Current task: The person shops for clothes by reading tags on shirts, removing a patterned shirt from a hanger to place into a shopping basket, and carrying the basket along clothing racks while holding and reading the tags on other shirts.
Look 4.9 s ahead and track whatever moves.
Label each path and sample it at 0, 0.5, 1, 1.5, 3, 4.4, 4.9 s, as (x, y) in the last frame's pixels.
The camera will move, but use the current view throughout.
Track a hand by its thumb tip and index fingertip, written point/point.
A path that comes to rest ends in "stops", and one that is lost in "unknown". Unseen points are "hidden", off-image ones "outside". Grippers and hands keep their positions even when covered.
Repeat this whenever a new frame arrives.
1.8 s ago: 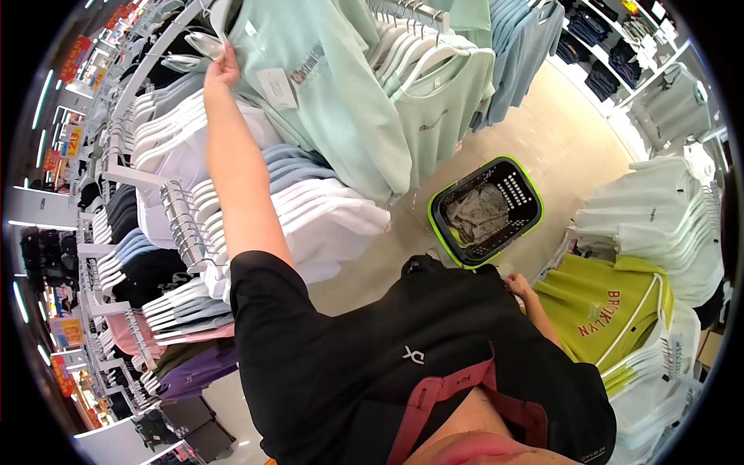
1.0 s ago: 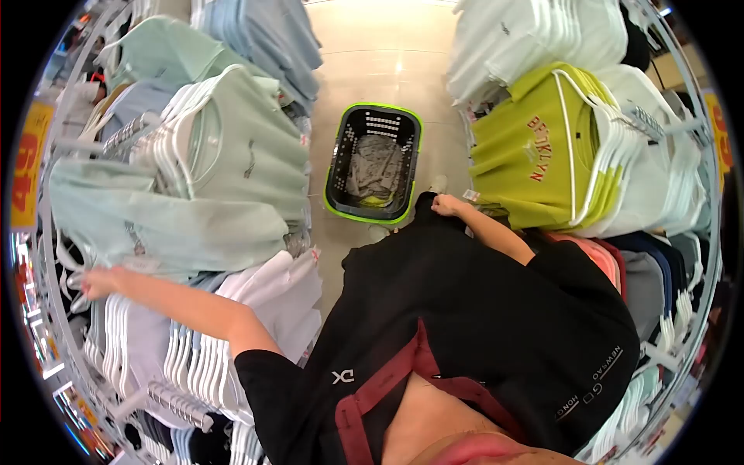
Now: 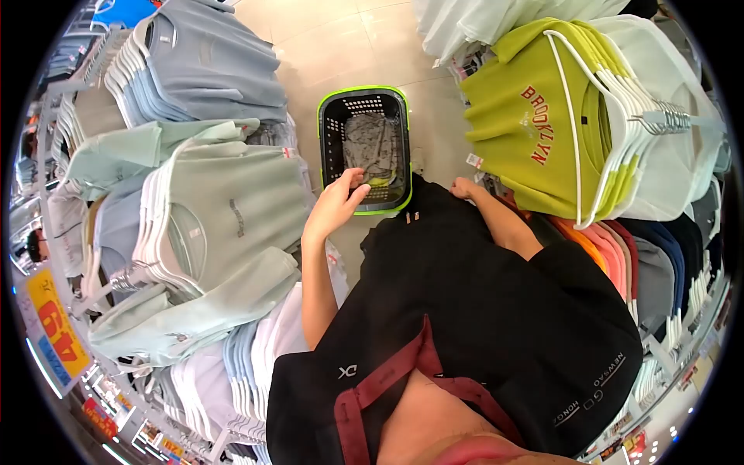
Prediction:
black shopping basket with green rim: (365, 150) (365, 150) (365, 150) (365, 150) outside outside outside
white LONDON shirt on a hanger: (451, 23) (451, 23) (451, 23) (451, 23) (451, 23) (451, 23) outside
left hand: (368, 186)/(361, 171) (389, 131)/(380, 122) (407, 98)/(397, 92) (430, 88)/(418, 81) (327, 15)/(326, 20) outside outside
right hand: (449, 191)/(453, 191) (430, 127)/(432, 129) (463, 140)/(465, 146) (466, 151)/(465, 155) (406, 42)/(408, 48) outside outside

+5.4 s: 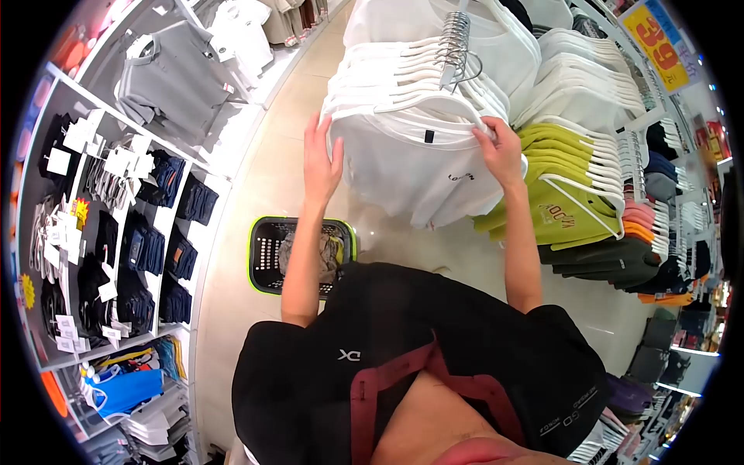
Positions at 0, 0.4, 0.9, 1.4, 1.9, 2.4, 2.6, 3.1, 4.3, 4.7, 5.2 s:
white LONDON shirt on a hanger: (409, 166) (418, 173) (401, 175) (395, 162) (410, 153) (440, 138) (442, 136) (430, 135) (321, 114) (338, 126) (401, 132)
left hand: (340, 138)/(330, 116) (378, 126)/(370, 116) (353, 108)/(343, 98) (331, 93)/(323, 86) (356, 86)/(349, 71) (320, 118)/(323, 115) (333, 136)/(336, 134) (370, 51)/(357, 23) outside/(177, 12) (165, 22)/(163, 18) (328, 58)/(314, 65)
right hand: (477, 129)/(482, 120) (487, 133)/(494, 121) (485, 133)/(490, 128) (492, 122)/(496, 118) (511, 109)/(517, 103) (582, 94)/(587, 90) (595, 84)/(595, 86) (544, 84)/(551, 81) (420, 211)/(433, 190) (424, 211)/(425, 205) (449, 208)/(444, 184)

